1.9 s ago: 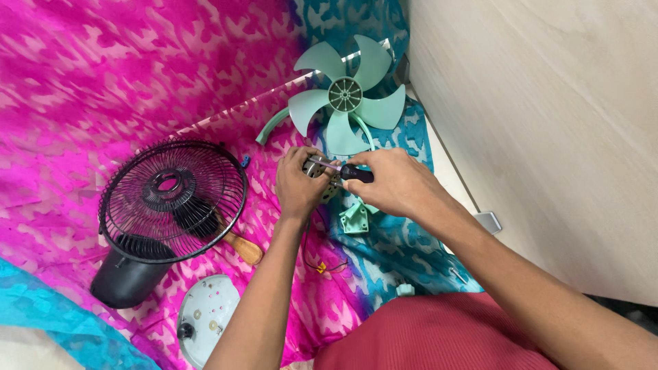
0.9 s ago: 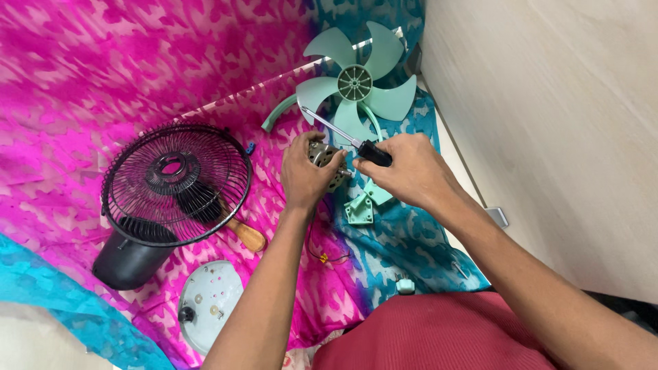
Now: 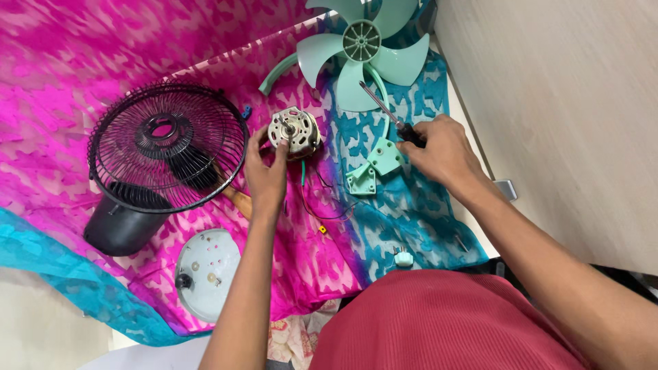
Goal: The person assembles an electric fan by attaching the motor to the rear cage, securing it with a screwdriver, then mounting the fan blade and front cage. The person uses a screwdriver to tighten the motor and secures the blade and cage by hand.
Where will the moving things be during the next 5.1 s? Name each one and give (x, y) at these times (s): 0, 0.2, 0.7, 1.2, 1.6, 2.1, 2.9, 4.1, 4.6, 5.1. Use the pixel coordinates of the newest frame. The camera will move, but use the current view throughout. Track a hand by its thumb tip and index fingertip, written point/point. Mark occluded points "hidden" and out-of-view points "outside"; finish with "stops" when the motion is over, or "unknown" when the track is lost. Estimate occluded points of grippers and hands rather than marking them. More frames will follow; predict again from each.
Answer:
black-handled screwdriver: (401, 125) (401, 122) (408, 127) (411, 126) (425, 118) stops
left hand: (284, 141)/(265, 127) (303, 159)/(270, 144) (296, 185)/(290, 175) (283, 208)/(275, 199) (267, 235)/(263, 227) (252, 271)/(238, 260) (279, 252)/(271, 241) (296, 221)/(289, 212) (297, 245)/(265, 225) (297, 247)/(268, 226)
right hand: (398, 147)/(415, 139) (396, 143)/(414, 144) (397, 145)/(422, 148) (402, 143)/(431, 139) (374, 114)/(390, 88) (253, 262)/(235, 250) (310, 220)/(305, 200) (388, 153)/(384, 145) (399, 205)/(385, 191) (433, 174)/(414, 167)

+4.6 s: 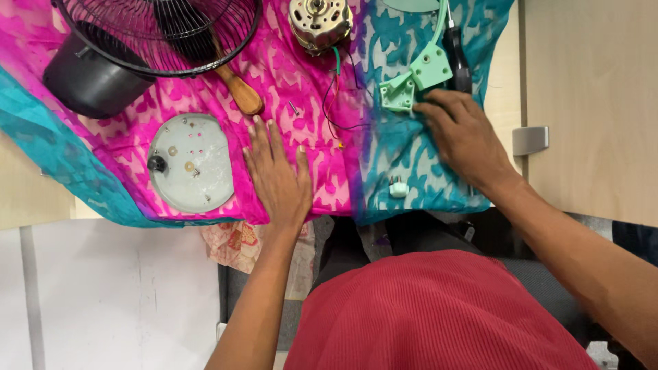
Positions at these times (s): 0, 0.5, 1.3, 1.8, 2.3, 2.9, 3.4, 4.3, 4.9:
black rear fan cage with mounting plate: (159, 15) (159, 15) (159, 15) (159, 15) (159, 15) (159, 15) outside outside outside
black front fan cage: (161, 29) (161, 29) (161, 29) (161, 29) (161, 29) (161, 29) (161, 29) outside outside
small yellow connector with wire: (340, 145) (340, 145) (338, 137) (311, 124) (297, 128) stops
left hand: (300, 152)/(268, 119) (301, 153)/(273, 121) (344, 135)/(338, 122) (319, 118)/(312, 115) (307, 128)/(293, 115) (228, 85)/(204, 78) (160, 79)/(186, 81) outside outside
right hand: (430, 126)/(419, 106) (478, 98)/(460, 85) (404, 120)/(402, 111) (341, 137)/(343, 122) (360, 128)/(365, 115) (381, 119)/(383, 112) (399, 120)/(400, 121) (358, 107)/(355, 106) (360, 101)/(356, 103)

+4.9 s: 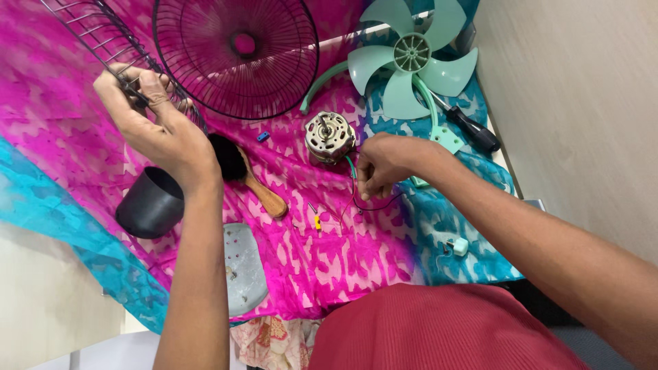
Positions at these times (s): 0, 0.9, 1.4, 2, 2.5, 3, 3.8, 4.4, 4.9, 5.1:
black rear fan cage with mounting plate: (118, 57) (309, 113) (333, 129) (332, 132) (336, 125) (335, 126) (337, 128) stops
left hand: (141, 68)/(137, 67) (302, 186)/(315, 168) (329, 205)/(344, 188) (338, 200)/(309, 176) (306, 167)/(305, 153) (303, 170)/(303, 164) (310, 173)/(307, 166) (314, 175)/(310, 165) (322, 177)/(314, 164) (321, 177)/(316, 163)
right hand: (368, 193)/(366, 195) (401, 162)/(402, 161) (421, 164)/(417, 163) (416, 76)/(418, 67) (355, 136)/(349, 125) (355, 132)/(345, 124) (354, 133)/(348, 124) (346, 144)/(344, 134) stops

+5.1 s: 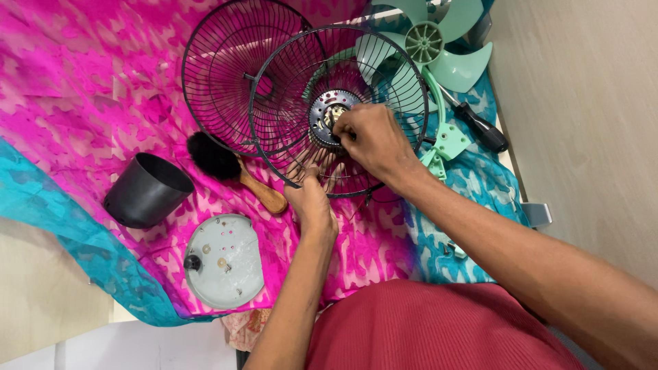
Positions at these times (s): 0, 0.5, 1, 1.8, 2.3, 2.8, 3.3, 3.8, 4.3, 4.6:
black rear fan cage with mounting plate: (337, 117) (333, 120) (330, 133) (330, 127) (333, 125) (333, 123) (335, 124) (343, 124) (339, 131) (340, 131)
left hand: (317, 168)/(311, 153) (308, 172)/(303, 155) (302, 184)/(241, 163) (304, 180)/(251, 161) (311, 173)/(308, 164) (309, 177)/(301, 173) (311, 175)/(306, 165) (335, 180)/(333, 173) (296, 176)/(317, 173) (299, 176)/(300, 160)
right hand: (347, 133)/(340, 126) (357, 107)/(353, 98) (365, 110)/(358, 102) (329, 136)/(323, 127) (332, 136)/(325, 129) (329, 142)/(323, 143) (332, 141)/(326, 135) (346, 119)/(342, 110) (372, 96)/(366, 88) (368, 107)/(362, 99)

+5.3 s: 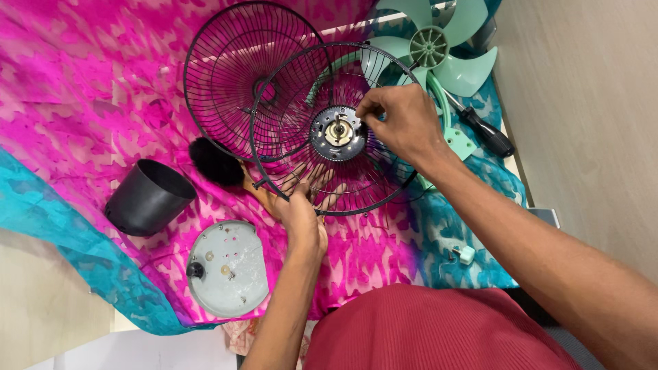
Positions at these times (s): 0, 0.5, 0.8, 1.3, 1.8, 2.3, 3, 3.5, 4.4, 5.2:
black-handled screwdriver: (474, 120) (474, 120) (474, 120) (474, 120) (474, 120) (474, 120) (506, 106) outside (372, 29) (369, 19)
left hand: (305, 182)/(298, 166) (308, 181)/(305, 165) (307, 182)/(304, 164) (306, 181)/(303, 166) (303, 179)/(301, 170) (302, 143)/(263, 115) (363, 135)/(331, 98) (357, 130)/(345, 116) (356, 134)/(350, 124) (359, 137)/(352, 124)
right hand: (367, 114)/(360, 110) (358, 115)/(355, 112) (358, 123)/(350, 114) (359, 124)/(356, 120) (358, 130)/(367, 122) (495, 115)/(495, 112) (485, 124)/(504, 127) outside (336, 19)/outside (331, 27)/outside

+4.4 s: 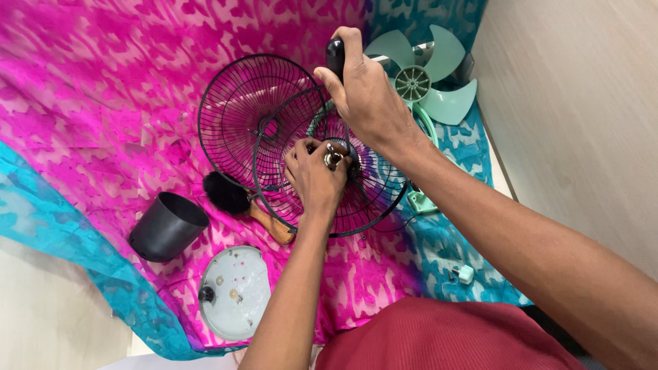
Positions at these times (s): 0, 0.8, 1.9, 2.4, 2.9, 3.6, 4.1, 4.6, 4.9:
black-handled screwdriver: (337, 77) (332, 75) (323, 80) (349, 86) (344, 87) (325, 109) (314, 97) (304, 88) (314, 101)
right hand: (318, 69)/(337, 40) (313, 76)/(331, 43) (326, 104)/(310, 37) (341, 98)/(340, 33) (336, 99)/(336, 34) (329, 119)/(310, 66) (317, 115)/(295, 64) (287, 90)/(280, 62) (291, 66)/(310, 71)

